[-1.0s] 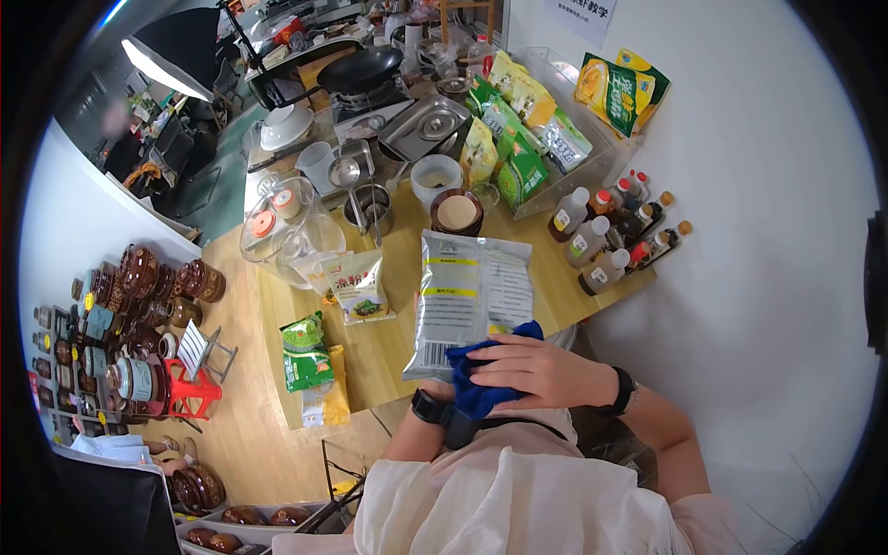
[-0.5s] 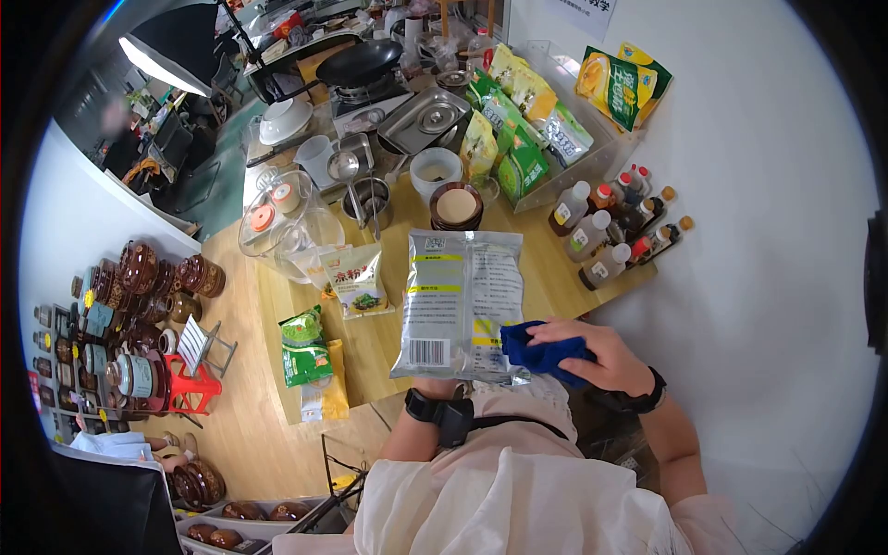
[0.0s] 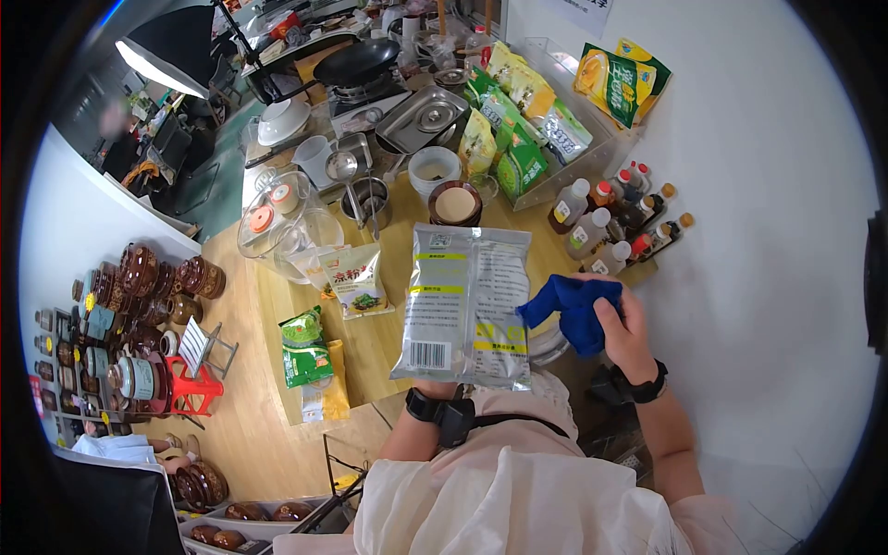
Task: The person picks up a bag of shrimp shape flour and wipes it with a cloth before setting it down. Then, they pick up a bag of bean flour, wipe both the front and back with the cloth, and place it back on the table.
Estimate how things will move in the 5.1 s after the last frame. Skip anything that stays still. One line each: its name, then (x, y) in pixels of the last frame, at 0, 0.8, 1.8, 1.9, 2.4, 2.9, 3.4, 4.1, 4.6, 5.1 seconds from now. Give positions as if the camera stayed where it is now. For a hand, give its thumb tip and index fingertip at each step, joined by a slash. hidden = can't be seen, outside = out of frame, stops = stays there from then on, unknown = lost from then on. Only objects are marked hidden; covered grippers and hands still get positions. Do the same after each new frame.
silver flour bag with yellow stripes: (466, 305) (474, 306) (476, 310) (476, 311) (475, 310) (473, 308) (473, 305) (477, 306) (485, 312) (482, 313)
blue cloth: (573, 309) (530, 306) (512, 293) (513, 293) (508, 300) (505, 296) (487, 347) (497, 318) (545, 240) (535, 251)
left hand: (464, 341)/(455, 313) (440, 332)/(446, 303) (437, 335)/(454, 311) (437, 339)/(454, 314) (433, 338)/(449, 313) (439, 338)/(449, 311) (439, 330)/(455, 305) (420, 314)/(457, 300) (417, 307)/(461, 294) (415, 303)/(460, 292)
right hand: (593, 300)/(579, 280) (534, 302)/(528, 274) (519, 318)/(507, 275) (517, 321)/(504, 274) (512, 339)/(500, 292) (511, 328)/(498, 292) (504, 380)/(479, 365) (513, 347)/(495, 320) (546, 251)/(548, 223) (531, 274)/(535, 233)

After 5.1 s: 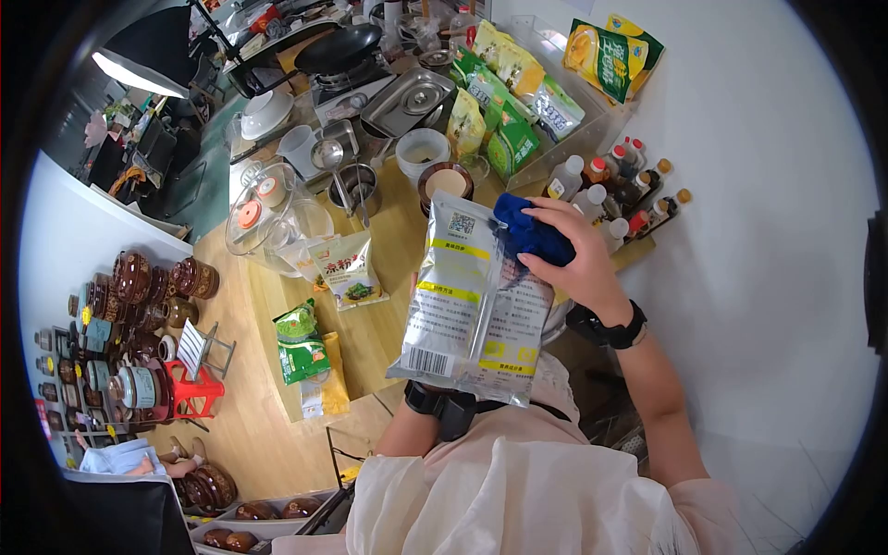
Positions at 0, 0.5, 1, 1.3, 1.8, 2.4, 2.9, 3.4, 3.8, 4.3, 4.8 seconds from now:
silver flour bag with yellow stripes: (479, 298) (481, 300) (482, 301) (482, 301) (484, 297) (485, 296) (484, 298) (483, 297) (490, 303) (474, 278) (456, 288)
blue cloth: (531, 232) (533, 235) (529, 250) (519, 267) (484, 340) (474, 377) (491, 319) (531, 239) (493, 223) (420, 338) (393, 324)
left hand: (407, 291)/(454, 278) (409, 291)/(456, 275) (412, 288)/(461, 272) (407, 292)/(457, 270) (418, 286)/(474, 271) (425, 283)/(483, 270) (419, 276)/(475, 262) (424, 278)/(472, 268) (440, 275)/(488, 265) (414, 291)/(441, 268) (413, 293)/(442, 272)
right hand: (529, 256)/(531, 213) (534, 257)/(531, 223) (535, 271)/(529, 239) (527, 295)/(517, 265) (501, 369)/(481, 350) (496, 402)/(473, 388) (510, 348)/(490, 327) (542, 253)/(534, 222) (503, 238)/(491, 206) (450, 375)/(414, 369) (425, 360)/(388, 353)

